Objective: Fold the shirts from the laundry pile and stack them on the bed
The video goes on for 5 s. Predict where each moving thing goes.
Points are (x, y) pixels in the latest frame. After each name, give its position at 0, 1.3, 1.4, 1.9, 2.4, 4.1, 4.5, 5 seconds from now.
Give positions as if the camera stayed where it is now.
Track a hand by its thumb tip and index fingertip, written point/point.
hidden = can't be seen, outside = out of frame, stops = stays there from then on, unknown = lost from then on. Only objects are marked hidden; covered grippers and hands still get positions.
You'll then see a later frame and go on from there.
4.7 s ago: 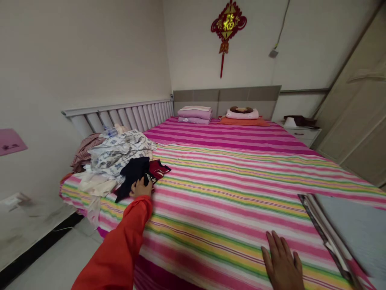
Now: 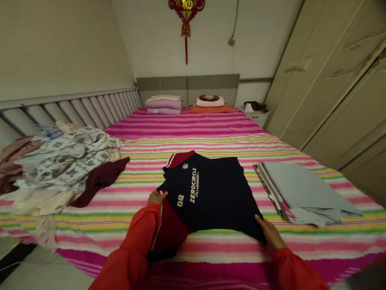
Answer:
navy T-shirt with red sleeves: (205, 197) (201, 199) (199, 200) (202, 192) (202, 192) hidden (204, 188) (203, 190)
right hand: (253, 214)/(250, 216) (257, 224)/(256, 224) (258, 222)/(258, 218) (183, 213)/(182, 201) (225, 191)/(226, 184) (228, 177)/(230, 172) stops

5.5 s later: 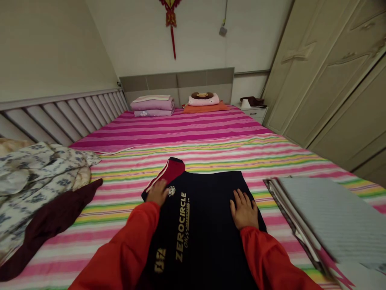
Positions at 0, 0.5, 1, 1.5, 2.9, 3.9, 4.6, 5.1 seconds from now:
left hand: (169, 191)/(170, 183) (168, 190)/(167, 182) (165, 190)/(164, 181) (166, 189)/(164, 181) (167, 189)/(164, 182) (166, 187)/(165, 180) (196, 196)/(188, 187) outside
right hand: (233, 200)/(234, 191) (233, 199)/(233, 189) (183, 196)/(181, 187) (250, 169)/(250, 174) (230, 171)/(230, 165) (254, 224)/(254, 212) (267, 230)/(263, 218) (268, 229)/(262, 217)

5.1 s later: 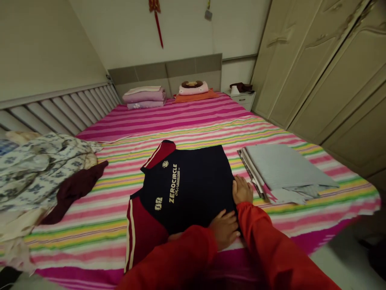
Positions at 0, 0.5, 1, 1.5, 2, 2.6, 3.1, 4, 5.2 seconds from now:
navy T-shirt with red sleeves: (187, 187) (187, 187) (187, 187) (187, 187) (187, 188) (186, 189) (188, 177) (187, 172) (191, 189)
left hand: (237, 230)/(240, 214) (201, 222)/(199, 205) (183, 242)/(183, 223) (135, 261)/(137, 257) unknown
right hand: (234, 181)/(233, 176) (220, 188)/(223, 179) (230, 194)/(229, 184) (233, 205)/(233, 192) (238, 231)/(238, 217) (243, 225)/(243, 223) (231, 186)/(238, 187) (221, 193)/(215, 184) (244, 198)/(236, 185)

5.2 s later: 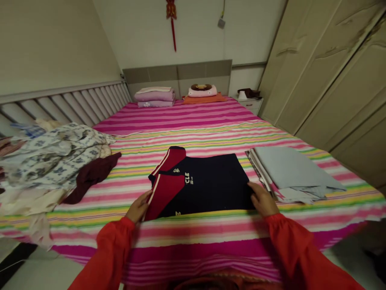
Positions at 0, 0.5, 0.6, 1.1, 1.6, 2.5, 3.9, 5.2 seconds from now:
left hand: (149, 204)/(153, 192) (159, 193)/(154, 194) (158, 195)/(154, 195) (154, 209)/(148, 208) (151, 209)/(144, 212) (190, 200)/(191, 189) (170, 155)/(164, 152) (171, 188)/(163, 186)
right hand: (251, 195)/(243, 183) (236, 181)/(241, 179) (237, 179)/(244, 180) (246, 193)/(252, 199) (250, 196)/(250, 198) (192, 204)/(191, 191) (231, 178)/(232, 173) (234, 170)/(233, 163)

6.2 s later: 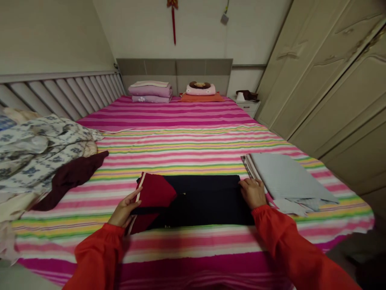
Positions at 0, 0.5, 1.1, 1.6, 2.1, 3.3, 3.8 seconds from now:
left hand: (144, 201)/(143, 187) (150, 199)/(148, 191) (183, 194)/(184, 184) (163, 182)/(160, 174) (166, 186)/(164, 176) (171, 193)/(172, 183) (172, 192)/(172, 183)
right hand: (243, 185)/(238, 185) (228, 187)/(225, 179) (220, 184)/(220, 177) (224, 185)/(226, 178) (225, 185)/(226, 178) (206, 189)/(206, 180) (238, 186)/(238, 181)

